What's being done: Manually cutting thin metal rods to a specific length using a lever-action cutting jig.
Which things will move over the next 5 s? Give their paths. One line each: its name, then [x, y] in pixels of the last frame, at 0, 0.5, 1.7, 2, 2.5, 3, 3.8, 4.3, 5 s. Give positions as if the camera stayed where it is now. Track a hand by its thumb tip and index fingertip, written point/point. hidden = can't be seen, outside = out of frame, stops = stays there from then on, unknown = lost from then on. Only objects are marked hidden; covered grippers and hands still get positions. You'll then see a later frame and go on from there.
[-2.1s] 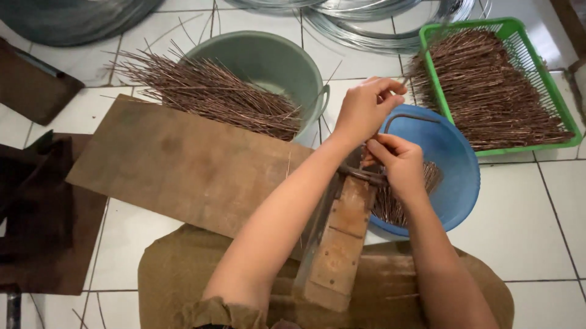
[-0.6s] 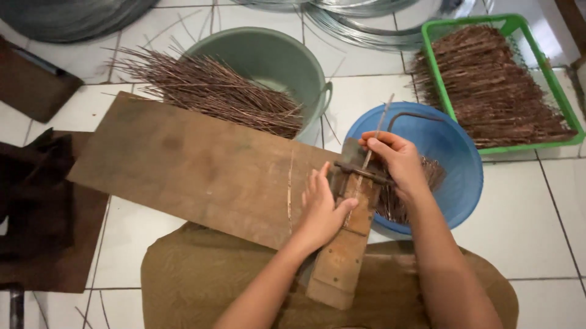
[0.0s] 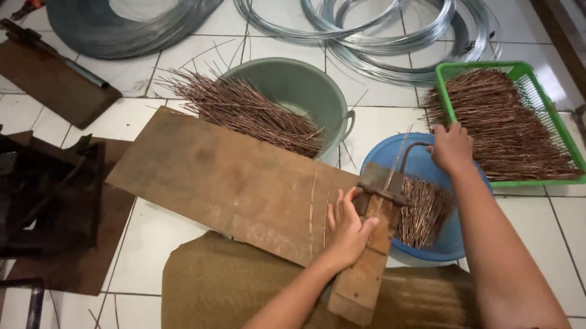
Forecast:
bent metal lever of the cutting jig: [412, 144] [436, 113] [421, 272] [460, 145] [410, 146] [416, 143] stops
small bunch of thin copper rods: [389, 178] [395, 174] [374, 223] [378, 216] [376, 221] [377, 219] [381, 209] [443, 196] [418, 207]
left hand: [378, 221]/[355, 190] [377, 216]/[358, 190] [383, 218]/[350, 188] [381, 220]/[351, 189] [381, 216]/[350, 187] [381, 217]/[355, 188] [373, 210]/[357, 191] [361, 209]/[358, 198] [315, 205]/[302, 199]
right hand: [426, 149]/[436, 136] [457, 90]/[493, 86] outside/[529, 316] [576, 150]/[569, 126] [435, 158]/[436, 136] [374, 251]/[381, 248] [377, 216]/[383, 211] [437, 211]/[443, 209] [408, 222]/[416, 224]

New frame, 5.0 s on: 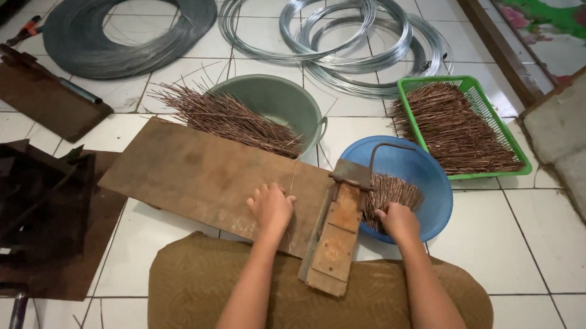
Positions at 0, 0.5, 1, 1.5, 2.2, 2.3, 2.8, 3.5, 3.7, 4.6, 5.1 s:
small bunch of thin copper rods: [290, 187] [285, 185] [345, 155] [325, 156] [327, 174] [336, 180] [378, 165] [388, 114] [384, 102] [362, 142] [356, 168]
left hand: [292, 199]/[280, 194] [284, 190]/[280, 190] [342, 166]/[352, 166] [330, 170]/[332, 162] [331, 178]/[329, 164] [337, 180]/[336, 167] [382, 182]/[387, 169] [390, 129]/[395, 124] [387, 119]/[387, 113] [367, 145]/[368, 142] [362, 168]/[360, 167]
right hand: [376, 213]/[384, 216] [377, 211]/[384, 212] [380, 206]/[384, 205] [374, 198]/[366, 193] [351, 220]/[341, 216] [356, 217]/[341, 219] [353, 208]/[350, 205] [362, 158]/[361, 158] [360, 153]/[358, 153] [365, 152]/[360, 157] [357, 148]/[356, 145]

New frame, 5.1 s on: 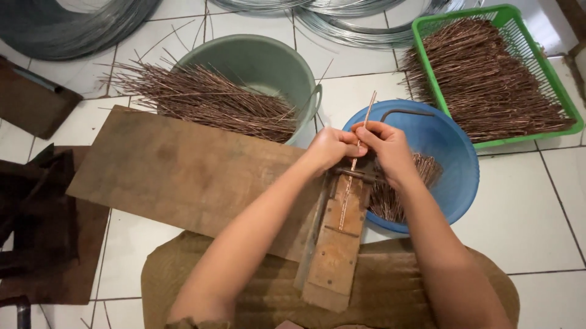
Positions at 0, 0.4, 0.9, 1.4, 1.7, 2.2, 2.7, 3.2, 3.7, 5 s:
bent metal lever of the cutting jig: [388, 111] [388, 111] [388, 116] [401, 92] [412, 101] [374, 296] [362, 284] [411, 227] [405, 92] [383, 110]
small bunch of thin copper rods: [356, 158] [360, 158] [362, 161] [360, 161] [350, 190] [345, 223] [342, 225] [342, 220] [351, 217] [352, 213]
left hand: [367, 150]/[364, 149] [357, 189]/[327, 152] [352, 211]/[320, 175] [349, 207]/[316, 173] [349, 202]/[314, 171] [350, 208]/[316, 173] [351, 208]/[316, 173] [350, 208]/[318, 172] [356, 210]/[319, 176] [354, 212]/[347, 222]
right hand: [359, 128]/[357, 124] [363, 130]/[360, 125] [394, 123]/[405, 106] [407, 61]/[440, 48] [476, 39]/[519, 40] outside outside/[370, 328] [485, 285]/[461, 267] [439, 83]/[432, 59] [345, 247]/[351, 237]

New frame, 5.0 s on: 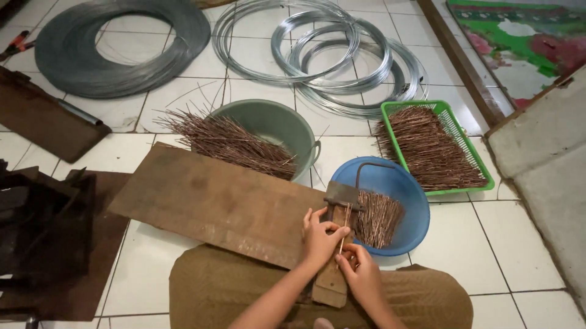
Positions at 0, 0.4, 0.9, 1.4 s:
small bunch of thin copper rods: [344, 230] [350, 225] [397, 196] [373, 213]
left hand: [347, 228]/[341, 237] [336, 228]/[337, 225] [331, 230]/[336, 218] [333, 228]/[333, 215]
right hand: [339, 257]/[343, 250] [349, 240]/[349, 235] [386, 215]/[389, 213] [372, 235]/[369, 236]

